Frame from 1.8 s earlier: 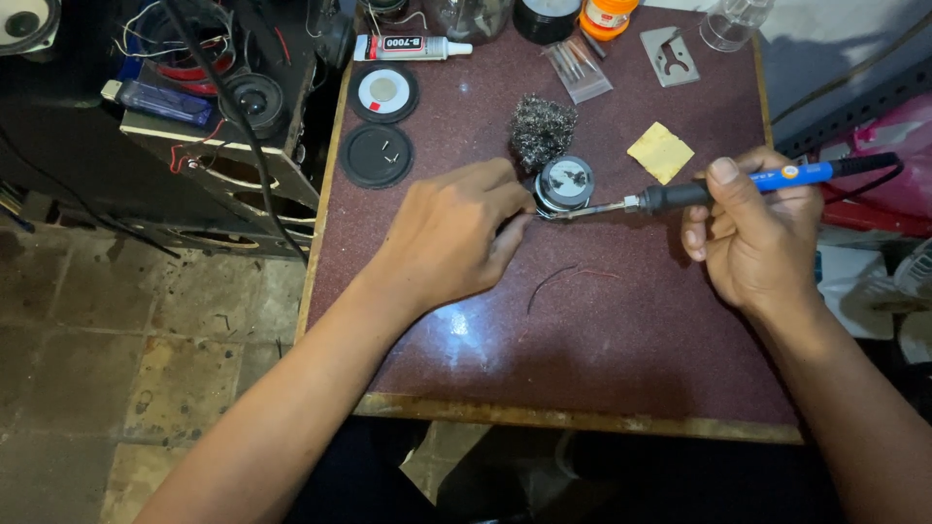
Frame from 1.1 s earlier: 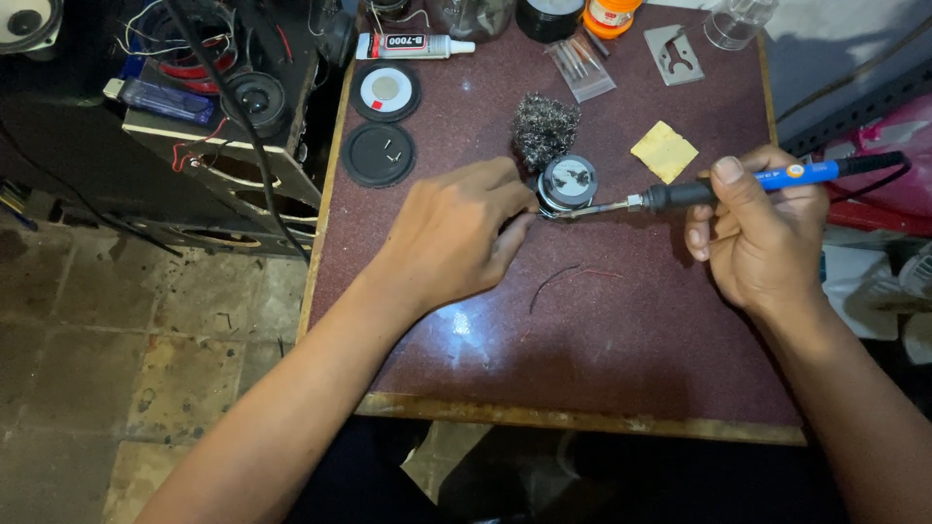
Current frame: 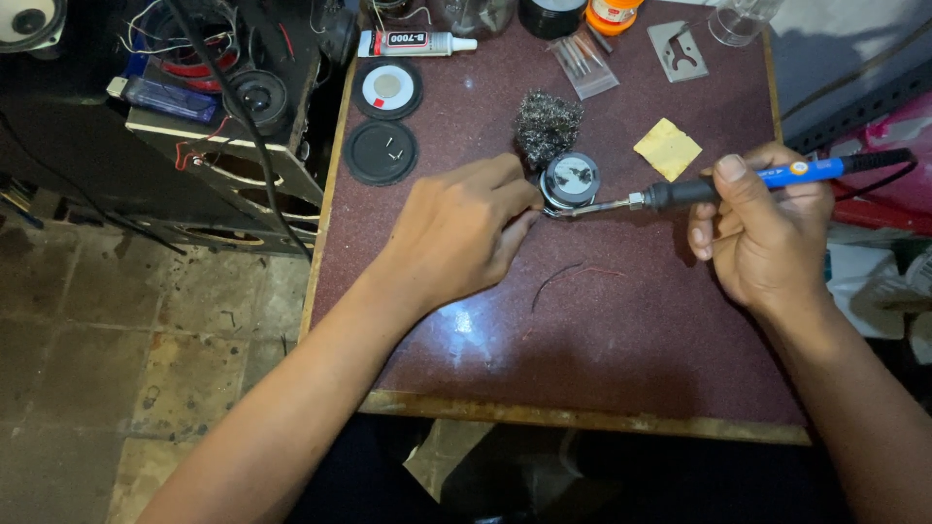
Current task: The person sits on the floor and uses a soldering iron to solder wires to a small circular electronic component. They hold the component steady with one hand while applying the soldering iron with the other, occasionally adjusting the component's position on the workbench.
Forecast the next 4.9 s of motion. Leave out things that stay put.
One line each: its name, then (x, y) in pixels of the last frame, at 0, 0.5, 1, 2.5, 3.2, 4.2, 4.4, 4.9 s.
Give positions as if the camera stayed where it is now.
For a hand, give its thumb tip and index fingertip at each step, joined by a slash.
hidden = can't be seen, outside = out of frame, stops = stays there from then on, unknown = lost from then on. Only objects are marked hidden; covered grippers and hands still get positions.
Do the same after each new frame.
blue and black soldering iron: (715, 188) (729, 189) (740, 182) (733, 207) (729, 206) (749, 207) (757, 209) (744, 202)
blue solder wire spool: hidden hidden (496, 226) (505, 230) (504, 230) (507, 233) stops
right hand: (721, 161)/(740, 189) (735, 158)/(741, 191) (761, 152)/(726, 164) (705, 194)/(729, 203) (708, 190)/(735, 203) (720, 206)/(713, 206) (720, 197)/(736, 217) (699, 189)/(723, 202)

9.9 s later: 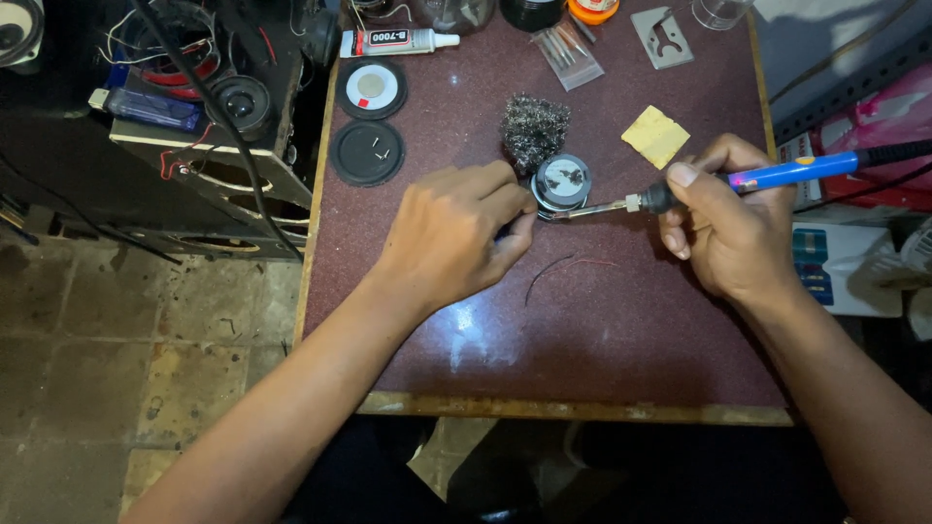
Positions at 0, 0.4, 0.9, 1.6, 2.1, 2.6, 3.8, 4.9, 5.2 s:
blue and black soldering iron: (718, 185) (717, 186) (716, 186) (716, 185) (733, 190) (782, 185) (876, 215) (876, 217) (892, 217)
small round metal speaker: (562, 185) (562, 185) (562, 185) (562, 185) (562, 185) (562, 185) (568, 188) (583, 195) (579, 193)
left hand: (527, 210)/(519, 215) (527, 210)/(517, 214) (526, 212)/(520, 214) (526, 211)/(519, 215) (523, 210)/(513, 216) (499, 228)/(503, 216) (560, 220)/(548, 202) (578, 222)/(610, 187) (548, 193)/(569, 192)
right hand: (673, 172)/(705, 190) (674, 173)/(704, 186) (672, 172)/(699, 190) (671, 171)/(699, 191) (691, 177)/(718, 193) (741, 166)/(756, 190) (859, 189)/(856, 232) (854, 191)/(849, 233) (883, 187)/(866, 244)

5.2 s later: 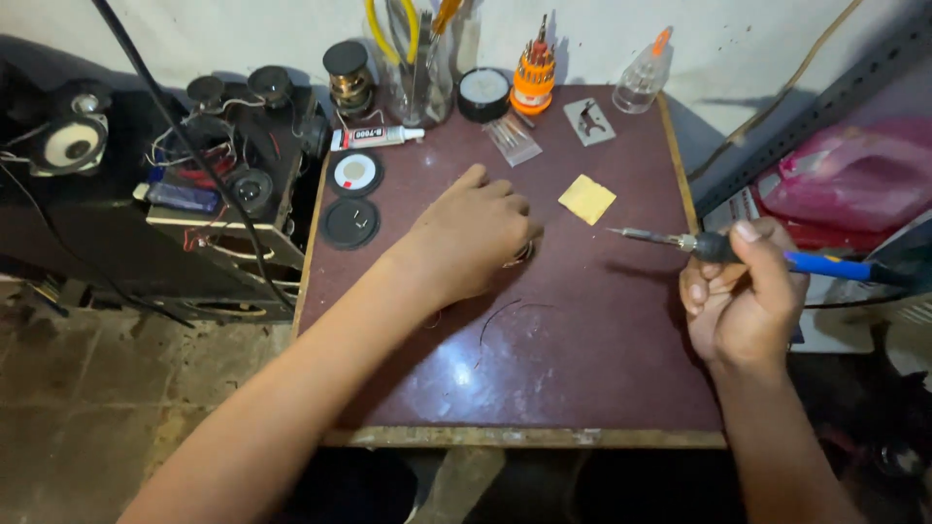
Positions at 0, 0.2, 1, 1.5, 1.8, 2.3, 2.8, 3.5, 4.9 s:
blue and black soldering iron: (750, 253) (760, 252) (761, 253) (765, 253) (762, 252) (763, 253) (765, 252) (764, 251) (628, 243)
small round metal speaker: (521, 247) (530, 228) (429, 98) (496, 163) (529, 236) (529, 253) (525, 253) (524, 245) (508, 243)
steel wool ball: (467, 197) (462, 197) (444, 200) (438, 194) stops
left hand: (494, 248)/(512, 247) (488, 248)/(537, 200) (429, 118)/(419, 65) (507, 193)/(492, 125) (545, 267)/(531, 208) (548, 275)/(520, 242) (547, 273)/(519, 245) (548, 264)/(510, 236) (495, 276)/(496, 231)
right hand: (739, 231)/(737, 276) (743, 230)/(741, 272) (747, 231)/(747, 247) (750, 230)/(747, 273) (747, 230)/(749, 259) (748, 229)/(748, 260) (749, 230)/(750, 260) (749, 229)/(745, 275) (598, 228)/(580, 216)

